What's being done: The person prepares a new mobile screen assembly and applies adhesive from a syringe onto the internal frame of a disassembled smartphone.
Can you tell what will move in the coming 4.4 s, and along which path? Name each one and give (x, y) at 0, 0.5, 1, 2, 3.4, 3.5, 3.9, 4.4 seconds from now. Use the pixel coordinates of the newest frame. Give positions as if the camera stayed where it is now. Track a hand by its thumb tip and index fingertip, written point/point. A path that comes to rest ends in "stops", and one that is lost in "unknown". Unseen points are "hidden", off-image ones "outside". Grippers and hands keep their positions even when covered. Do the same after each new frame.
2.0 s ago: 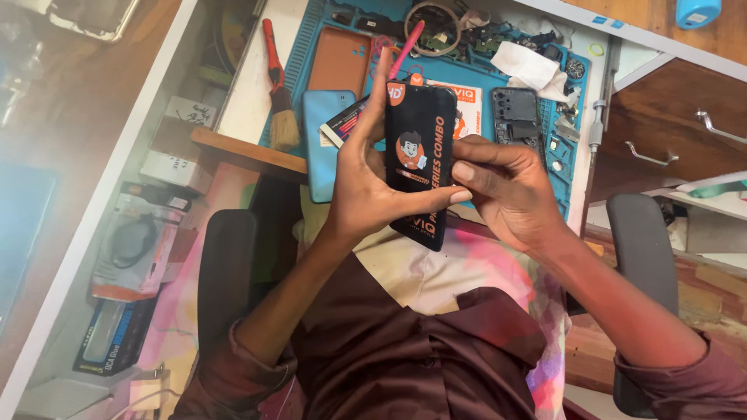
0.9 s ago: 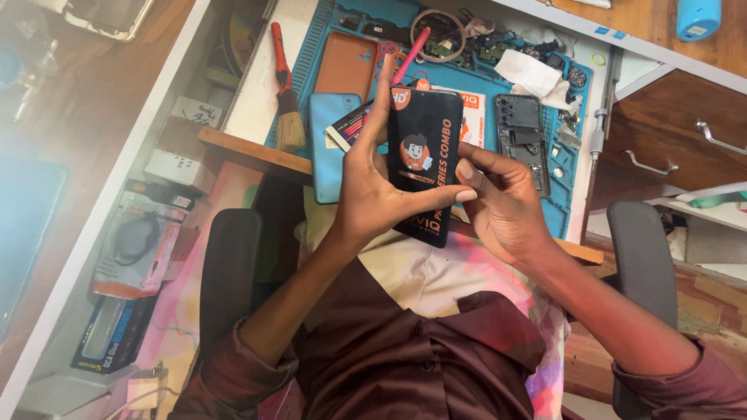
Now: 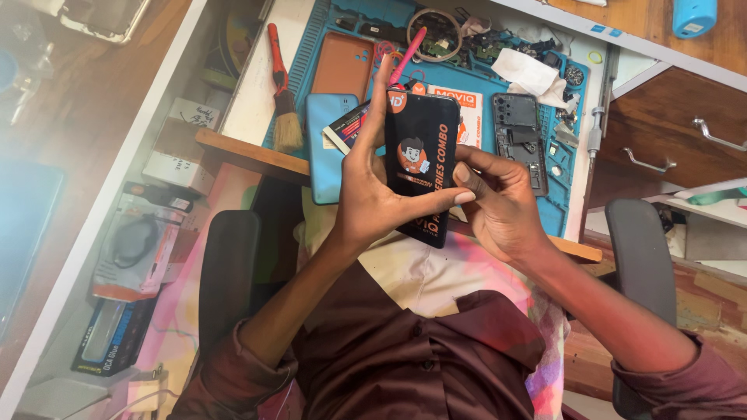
left hand: (467, 197)/(381, 66) (466, 201)/(382, 68) (463, 198)/(382, 67) (462, 186)/(374, 64) (461, 191)/(381, 66) (462, 191)/(380, 66) (460, 182)/(380, 71) (414, 136)/(381, 73)
right hand: (463, 175)/(455, 155) (463, 178)/(449, 158) (465, 174)/(456, 155) (456, 163)/(441, 146) (456, 165)/(439, 146) (455, 163)/(438, 144) (462, 160)/(448, 145) (456, 152)/(442, 138)

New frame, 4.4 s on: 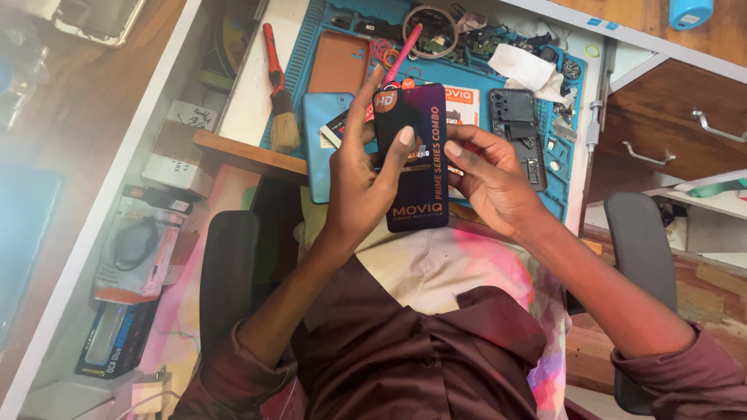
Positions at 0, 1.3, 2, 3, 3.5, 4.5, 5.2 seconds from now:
open-backed smartphone with MOVIQ screen film: (414, 157) (417, 172) (424, 165) (457, 161) (460, 165) (456, 138) (462, 139)
left hand: (411, 131)/(376, 69) (416, 164)/(392, 90) (404, 143)/(402, 85) (427, 147)/(425, 133) (429, 147)/(425, 131) (427, 159)/(425, 137) (434, 179)/(433, 165)
right hand: (454, 147)/(440, 133) (427, 220)/(403, 216) (464, 226)/(438, 228) (496, 219)/(455, 220) (490, 225)/(455, 224) (463, 175)/(472, 184) (536, 119)/(520, 90)

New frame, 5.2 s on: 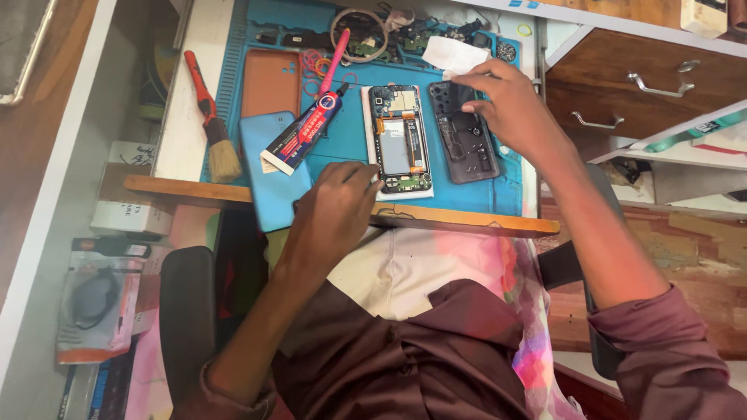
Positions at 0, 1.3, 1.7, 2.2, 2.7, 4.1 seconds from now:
black motherboard cover with camera cutouts: (454, 99) (455, 103) (436, 94) (389, 92) (385, 88) (383, 101)
left hand: (378, 186)/(376, 171) (369, 181)/(367, 163) (355, 153)/(352, 137) (369, 138)/(368, 117) (365, 138)/(367, 115) (353, 156)/(362, 120)
right hand: (475, 105)/(453, 79) (472, 106)/(479, 85) (459, 104)/(454, 86) (412, 103)/(405, 92) (405, 102)/(398, 87) (412, 119)/(366, 100)

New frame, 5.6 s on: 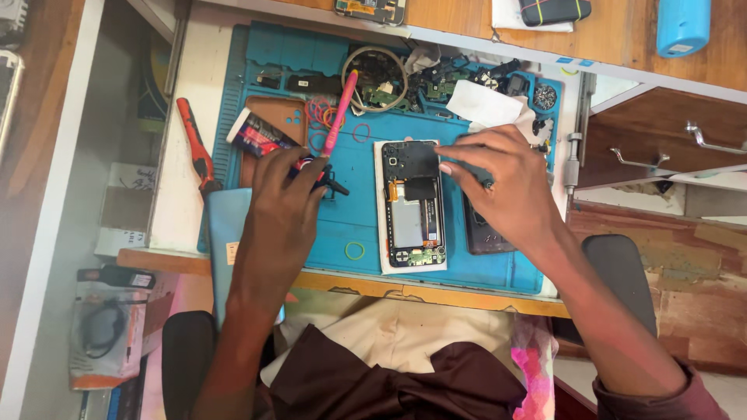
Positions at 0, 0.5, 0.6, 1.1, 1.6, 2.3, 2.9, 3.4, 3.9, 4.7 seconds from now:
small black loudspeaker cover: (476, 207) (476, 207) (476, 207) (476, 207) (482, 199) (430, 236) (422, 255) stops
blue and red adhesive tube: (274, 146) (297, 131) stops
light blue Realme phone: (229, 254) (267, 246) (264, 247) (258, 212) (246, 233) stops
left hand: (322, 193)/(321, 160) (301, 227)/(276, 179) (293, 256)/(261, 181) (285, 230)/(275, 162) (408, 233)/(414, 209) (401, 247)/(417, 221) (379, 233)/(375, 230) (393, 245)/(384, 238) (399, 247)/(386, 243) (403, 255)/(399, 221)
right hand: (445, 169)/(441, 147) (514, 152)/(518, 133) (538, 167)/(542, 151) (509, 214)/(516, 187) (502, 217)/(503, 196) (464, 252)/(461, 205) (444, 265)/(435, 239) (443, 263)/(436, 238) (447, 263)/(441, 240) (459, 253)/(456, 225)

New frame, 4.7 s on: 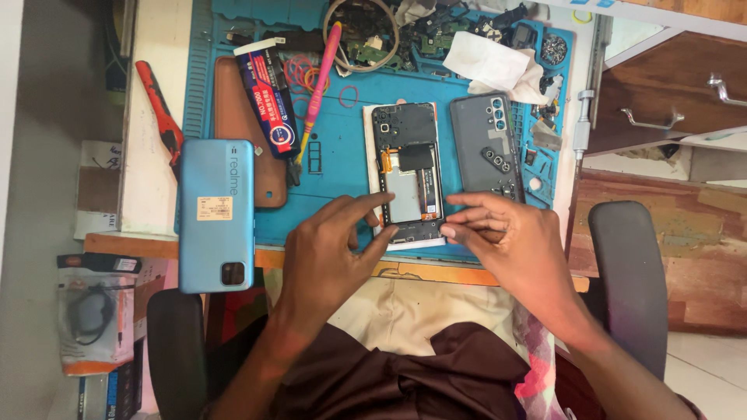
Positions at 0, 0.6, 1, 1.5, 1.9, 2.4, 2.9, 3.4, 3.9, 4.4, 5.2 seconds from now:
small black loudspeaker cover: (414, 232) (415, 235) (415, 236) (412, 233) (412, 233) (412, 233) (412, 233) (419, 232) (428, 233) (431, 224) (437, 223)
silver precision screwdriver: (581, 128) (581, 128) (581, 128) (581, 128) (581, 128) (581, 128) (581, 128) (581, 128) (583, 133) (563, 143) (554, 144)
left hand: (393, 234)/(388, 198) (400, 238)/(379, 215) (394, 237)/(379, 232) (378, 232)/(387, 217) (399, 243)/(405, 217) (395, 223)/(397, 207) (395, 231)/(386, 223) (376, 232)/(392, 214) (408, 232)/(391, 215) (433, 237)/(399, 220) (423, 247)/(448, 221)
right hand: (453, 230)/(450, 200) (446, 238)/(450, 216) (446, 233)/(446, 216) (432, 243)/(447, 214) (429, 245)/(451, 220) (425, 232)/(448, 212) (429, 223)/(440, 212) (440, 223)/(447, 217) (572, 137)/(594, 125) (560, 148)/(571, 119) (549, 148)/(579, 91)

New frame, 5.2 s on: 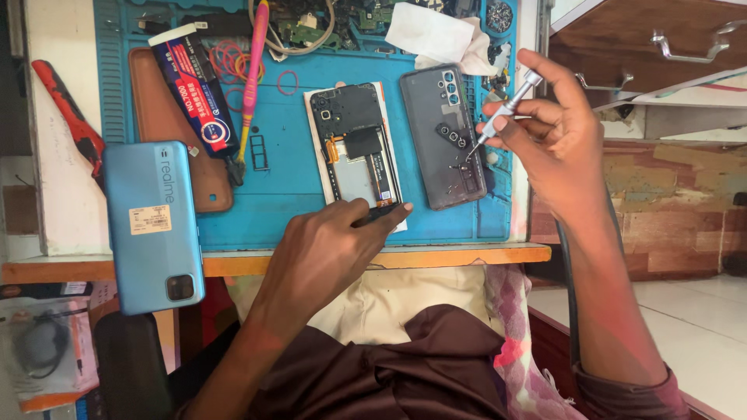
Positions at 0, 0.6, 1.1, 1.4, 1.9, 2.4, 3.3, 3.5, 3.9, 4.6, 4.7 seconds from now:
silver precision screwdriver: (503, 114) (491, 121) (477, 138) (428, 163) (422, 161) (428, 158) (437, 167) (455, 173) (445, 200) (419, 220) (440, 218)
left hand: (381, 238)/(404, 207) (392, 240)/(403, 209) (393, 229)/(388, 201) (399, 231)/(380, 200) (385, 220)/(381, 206) (383, 224)/(381, 203) (359, 215)/(372, 200) (359, 214)/(367, 200) (373, 225)/(373, 216) (369, 226)/(368, 215) (369, 224)/(367, 213)
right hand: (499, 119)/(523, 55) (494, 128)/(513, 63) (482, 145)/(488, 75) (436, 173)/(439, 102) (431, 172)/(436, 102) (434, 171)/(444, 96) (443, 185)/(472, 100) (455, 189)/(492, 109) (446, 215)/(469, 150) (430, 221)/(416, 205) (434, 222)/(412, 212)

